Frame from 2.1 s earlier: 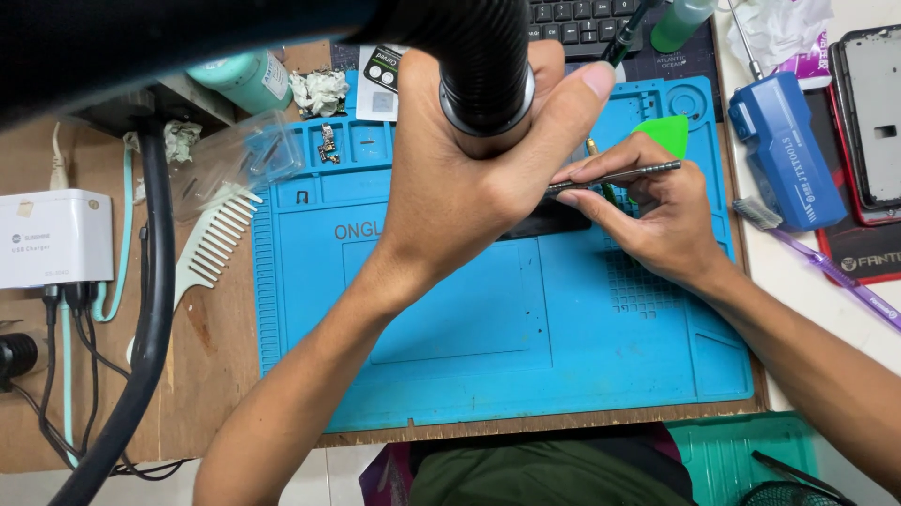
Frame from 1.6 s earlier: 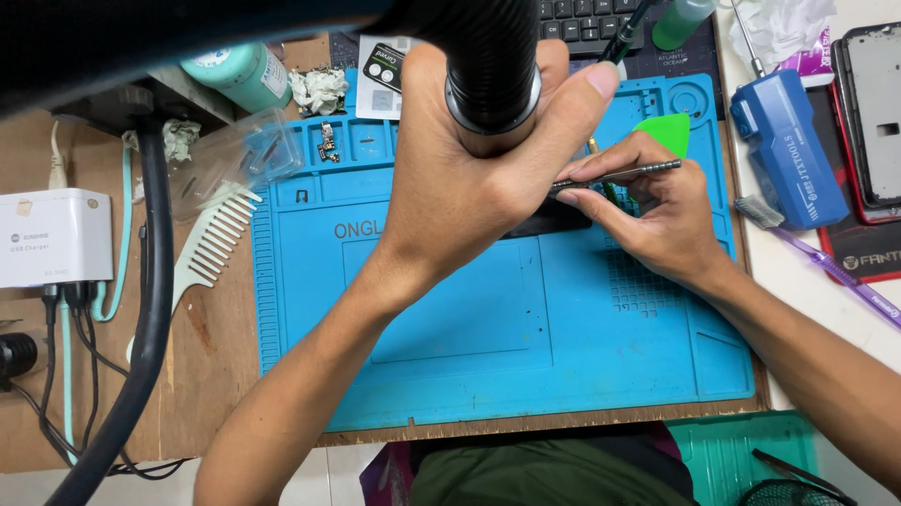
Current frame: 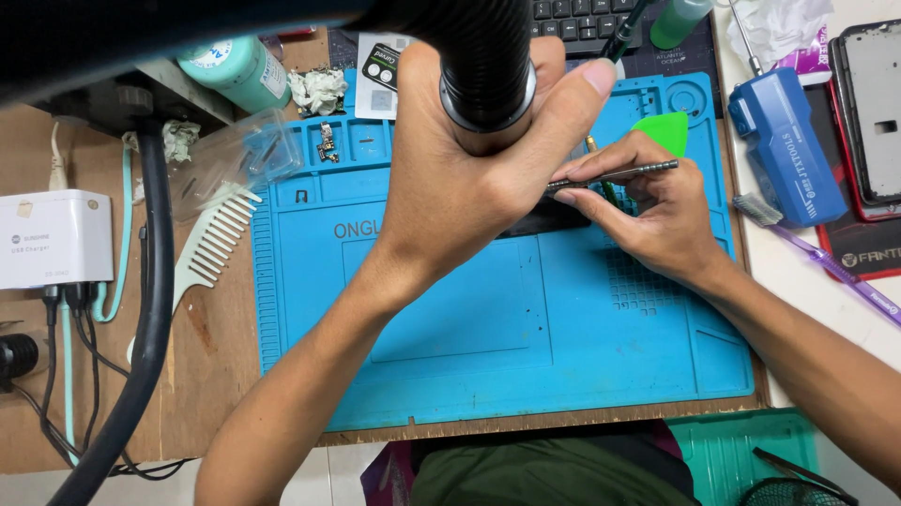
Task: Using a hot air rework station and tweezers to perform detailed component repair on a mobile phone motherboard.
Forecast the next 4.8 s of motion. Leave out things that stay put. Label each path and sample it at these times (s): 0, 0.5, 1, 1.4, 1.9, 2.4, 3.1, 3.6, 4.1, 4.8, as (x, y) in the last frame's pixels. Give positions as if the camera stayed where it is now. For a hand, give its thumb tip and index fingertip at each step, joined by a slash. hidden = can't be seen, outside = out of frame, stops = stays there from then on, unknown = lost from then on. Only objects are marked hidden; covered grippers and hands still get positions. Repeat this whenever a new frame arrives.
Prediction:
black hot air gun handpiece with ribbed hose: (489, 115) (486, 116) (483, 118) (459, 130) (286, 129) (193, 134) (127, 118) (121, 120) (125, 125) (307, 99)
textured metal tweezers: (604, 177) (603, 177) (615, 175) (636, 153) (626, 147) (528, 114) (400, 72) (393, 80) (398, 76) (614, 131)
left hand: (604, 67)/(486, 139) (610, 67)/(484, 142) (607, 64)/(481, 142) (586, 75)/(474, 163) (382, 45)/(349, 148) (246, 52)/(248, 147) (181, 35)/(198, 140) (176, 33)/(194, 139) (180, 39)/(197, 148) (402, 28)/(356, 141)
right hand: (564, 197)/(576, 175) (563, 199)/(576, 177) (571, 196)/(591, 174) (596, 164)/(619, 148) (593, 157)/(615, 140) (494, 140)/(496, 114) (378, 99)/(387, 81) (374, 105)/(379, 86) (377, 103)/(385, 85) (579, 146)/(600, 130)

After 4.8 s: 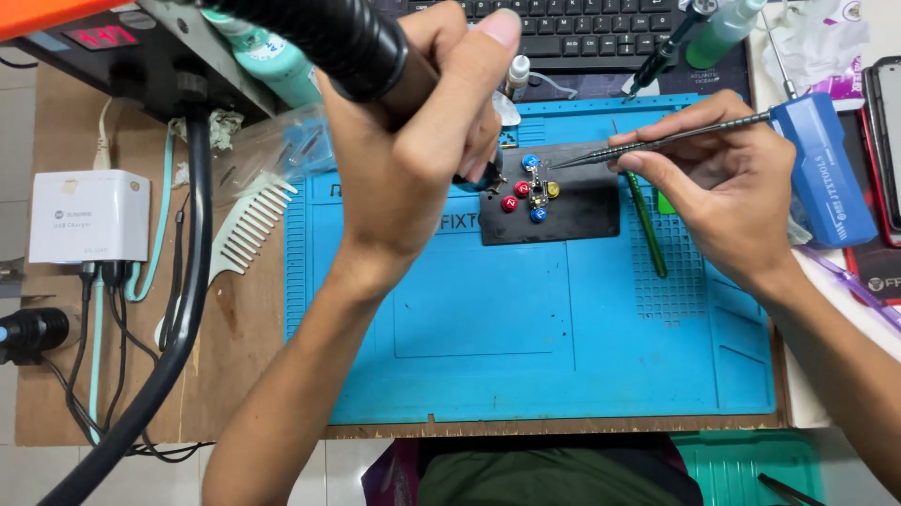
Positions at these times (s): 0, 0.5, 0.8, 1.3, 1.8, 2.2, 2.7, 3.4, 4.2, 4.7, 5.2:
black hot air gun handpiece with ribbed hose: (404, 87) (548, 68) (535, 70) (546, 79) (550, 87) stops
textured metal tweezers: (659, 142) (659, 154) (650, 159) (644, 162) stops
left hand: (506, 25)/(441, 130) (669, 18)/(558, 117) (651, 13)/(544, 110) (669, 20)/(547, 103) (671, 27)/(551, 111) (674, 33)/(558, 112) stops
right hand: (622, 155)/(644, 140) (626, 166)/(641, 149) (617, 173)/(634, 154) (609, 175)/(621, 161) stops

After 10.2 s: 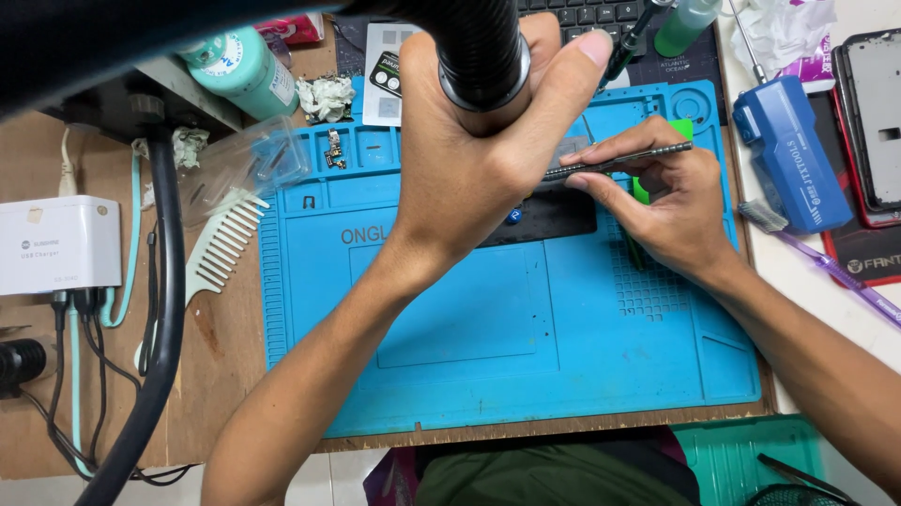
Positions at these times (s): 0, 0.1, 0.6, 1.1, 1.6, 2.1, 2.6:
black hot air gun handpiece with ribbed hose: (486, 101) (485, 101) (484, 102) (485, 103) (485, 104) (468, 85) (453, 76)
left hand: (597, 44)/(492, 127) (595, 42)/(489, 126) (597, 41)/(489, 127) (599, 37)/(489, 127) (602, 40)/(492, 127) (582, 29)/(490, 109) (566, 19)/(479, 118)

